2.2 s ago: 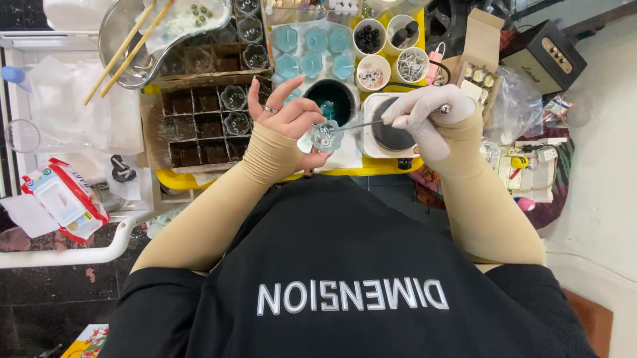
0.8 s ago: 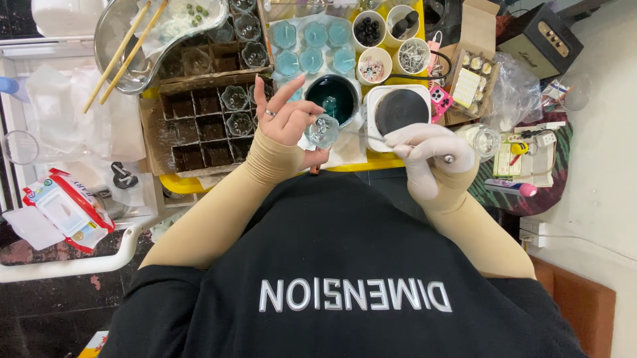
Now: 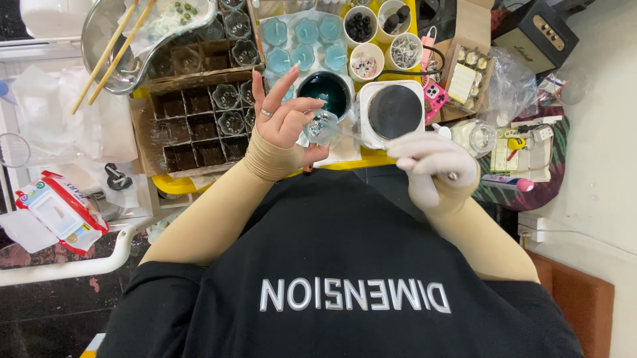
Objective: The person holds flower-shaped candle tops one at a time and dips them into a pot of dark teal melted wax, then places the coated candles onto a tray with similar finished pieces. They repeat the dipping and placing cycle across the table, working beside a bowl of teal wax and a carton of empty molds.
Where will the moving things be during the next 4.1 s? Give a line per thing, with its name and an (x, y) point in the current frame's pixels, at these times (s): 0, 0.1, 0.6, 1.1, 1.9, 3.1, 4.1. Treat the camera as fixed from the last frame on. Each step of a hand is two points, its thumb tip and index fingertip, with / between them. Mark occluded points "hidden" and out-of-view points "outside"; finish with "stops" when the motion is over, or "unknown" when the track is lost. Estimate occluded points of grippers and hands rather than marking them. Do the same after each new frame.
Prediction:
long thin metal spoon: (370, 147) (368, 155) (378, 148) (374, 139) (378, 138) (381, 132) (383, 137)
left hand: (319, 137)/(303, 126) (324, 138)/(303, 128) (331, 142)/(305, 127) (335, 139)/(305, 128) (316, 143)/(308, 127) (324, 139)/(312, 125) (328, 142)/(314, 126)
right hand: (401, 155)/(414, 174) (400, 168)/(417, 183) (407, 155)/(420, 176) (408, 145)/(426, 158) (420, 145)/(438, 148) (420, 139)/(439, 142) (416, 142)/(436, 147)

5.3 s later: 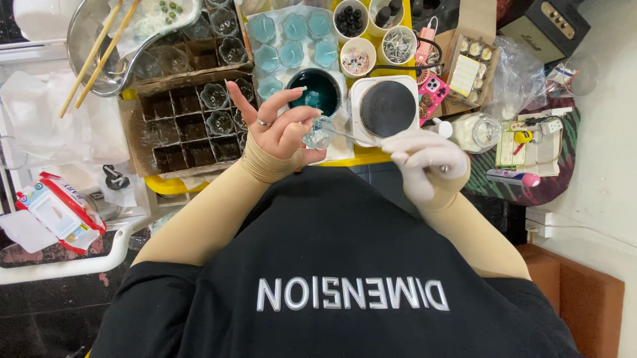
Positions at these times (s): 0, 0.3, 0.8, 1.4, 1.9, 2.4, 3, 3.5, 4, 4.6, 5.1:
long thin metal spoon: (362, 141) (363, 133) (359, 105) (357, 110) (354, 111) (353, 107) (341, 117) (344, 120) (356, 133) (349, 137) (351, 143)
clear flower-shaped glass cup: (317, 133) (318, 132) hidden hidden hidden hidden (219, 137) (227, 153) hidden hidden hidden
blue flower-shaped candle: hidden hidden hidden hidden hidden hidden (272, 95) (272, 95) (275, 94) (360, 80) (403, 110)
left hand: (328, 144)/(297, 130) (329, 143)/(303, 125) (295, 118)/(307, 75) (293, 110)/(307, 89) (298, 107)/(314, 89) (299, 123)/(313, 82) (234, 149)/(207, 132) (246, 160)/(218, 143) (278, 116)/(259, 92) (350, 109)/(358, 70) (383, 120)/(403, 102)
right hand: (394, 152)/(409, 167) (396, 142)/(412, 153) (385, 114)/(399, 116) (377, 120)/(386, 123) (375, 118)/(385, 120) (379, 112)/(390, 113) (360, 121)/(371, 120) (368, 126)/(377, 125) (376, 147)/(384, 149) (363, 163)/(366, 163) (363, 164)/(368, 164)

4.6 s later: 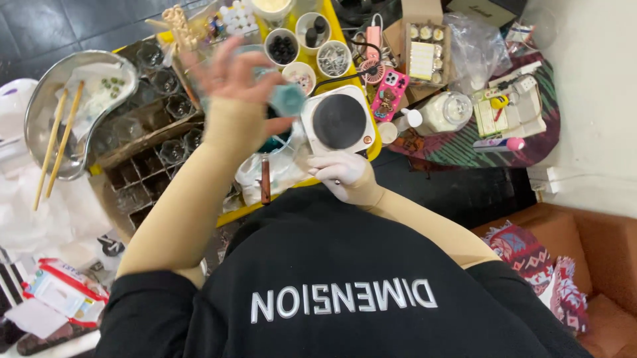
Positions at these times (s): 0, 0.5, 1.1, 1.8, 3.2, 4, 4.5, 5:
long thin metal spoon: (299, 154) (301, 159) (300, 155) (299, 159) (302, 157) (300, 166) (305, 172) (309, 174)
blue flower-shaped candle: (288, 99) (354, 111) stops
blue flower-shaped candle: (212, 102) (212, 102) (214, 105) (208, 109) (332, 120) stops
blue flower-shaped candle: (234, 94) (234, 94) (234, 94) (234, 94) (238, 94) (255, 99) (361, 138) (362, 136)
left hand: (292, 127)/(286, 89) (336, 124)/(350, 103) (216, 131)/(211, 108) (224, 122)/(198, 106) (249, 104)/(220, 93) (253, 124)/(238, 88) (333, 147)/(352, 131) (341, 141)/(365, 122)

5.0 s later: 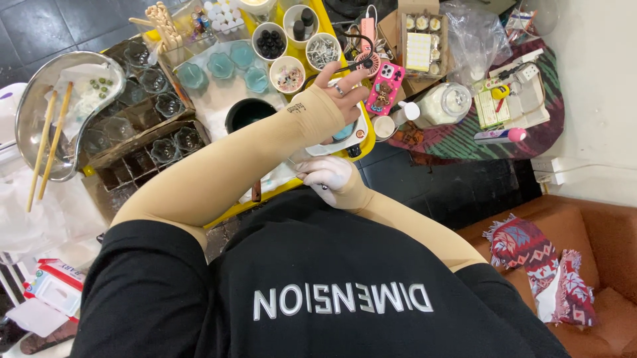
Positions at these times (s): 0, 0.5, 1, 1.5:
long thin metal spoon: (293, 170) (290, 149) (307, 142) (307, 140)
blue flower-shaped candle: (343, 129) (329, 130) stops
left hand: (326, 135)/(349, 115) (224, 155)/(209, 137) (221, 183)/(212, 173) (218, 188)/(212, 178)
right hand: (312, 180)/(308, 182) (317, 162)/(319, 162) (342, 150)/(353, 151) (338, 149)/(347, 150)

